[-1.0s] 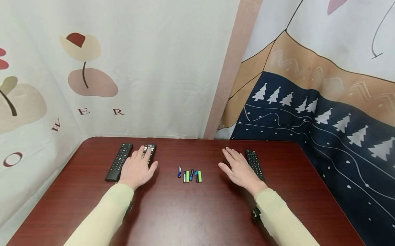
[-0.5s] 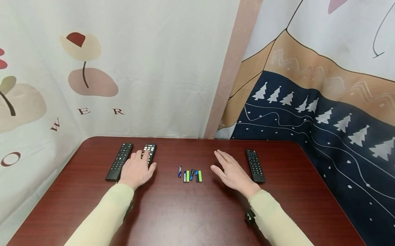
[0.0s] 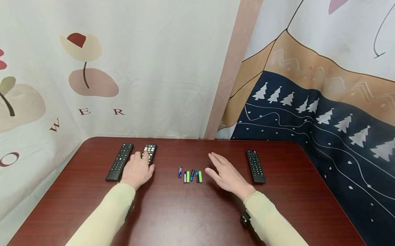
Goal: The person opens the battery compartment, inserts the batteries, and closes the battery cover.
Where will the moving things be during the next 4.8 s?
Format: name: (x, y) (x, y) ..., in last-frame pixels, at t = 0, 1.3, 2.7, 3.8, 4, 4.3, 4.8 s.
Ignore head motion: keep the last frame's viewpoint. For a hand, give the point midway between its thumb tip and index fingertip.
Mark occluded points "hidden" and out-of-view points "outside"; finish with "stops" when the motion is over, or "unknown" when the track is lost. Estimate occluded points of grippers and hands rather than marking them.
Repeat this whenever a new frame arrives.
black remote with white buttons: (149, 155) (153, 152) (166, 157) (174, 157) stops
left hand: (143, 159) (145, 153) (159, 148) (166, 148) stops

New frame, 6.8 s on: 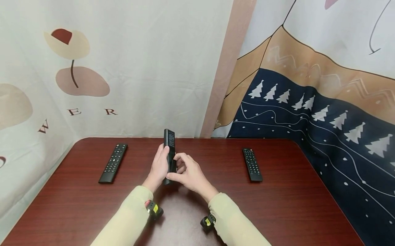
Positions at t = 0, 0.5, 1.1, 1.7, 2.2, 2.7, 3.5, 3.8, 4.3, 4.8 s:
black remote with white buttons: (170, 156) (170, 156) (170, 156) (167, 155) (166, 155) (165, 155) (163, 154) (162, 154) stops
black battery cover: (174, 166) (176, 165) (178, 165) (183, 165) (190, 166) (196, 167) (205, 168) (209, 169) (213, 169) (217, 170)
left hand: (163, 145) (163, 144) (162, 144) (160, 143) (159, 143) (157, 142) (154, 141) (153, 142) stops
right hand: (165, 168) (169, 166) (171, 165) (176, 165) (183, 165) (190, 165) (199, 165) (203, 166) (208, 168) (209, 169)

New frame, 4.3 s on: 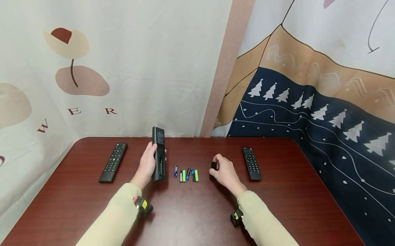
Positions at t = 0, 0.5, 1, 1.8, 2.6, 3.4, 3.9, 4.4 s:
right hand: (207, 167) (209, 169) (210, 170) (209, 169) (199, 170) (193, 175) stops

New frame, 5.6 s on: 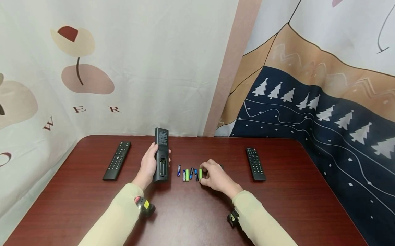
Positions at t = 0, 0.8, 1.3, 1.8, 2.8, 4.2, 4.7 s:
black remote with white buttons: (162, 154) (163, 154) (163, 154) (164, 154) (169, 156) (172, 157) (172, 157)
green battery: (201, 174) (199, 173) (198, 173) (195, 174) (187, 175) (178, 175) (176, 174)
left hand: (154, 142) (155, 142) (155, 142) (156, 142) (162, 144) (165, 146) (166, 146)
right hand: (195, 175) (193, 174) (192, 174) (189, 176) (182, 178) (172, 177) (170, 175)

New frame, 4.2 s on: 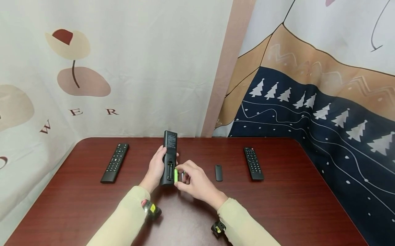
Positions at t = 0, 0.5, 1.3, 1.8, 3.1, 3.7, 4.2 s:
green battery: (176, 176) (174, 175) (174, 175) (173, 175) (174, 170) stops

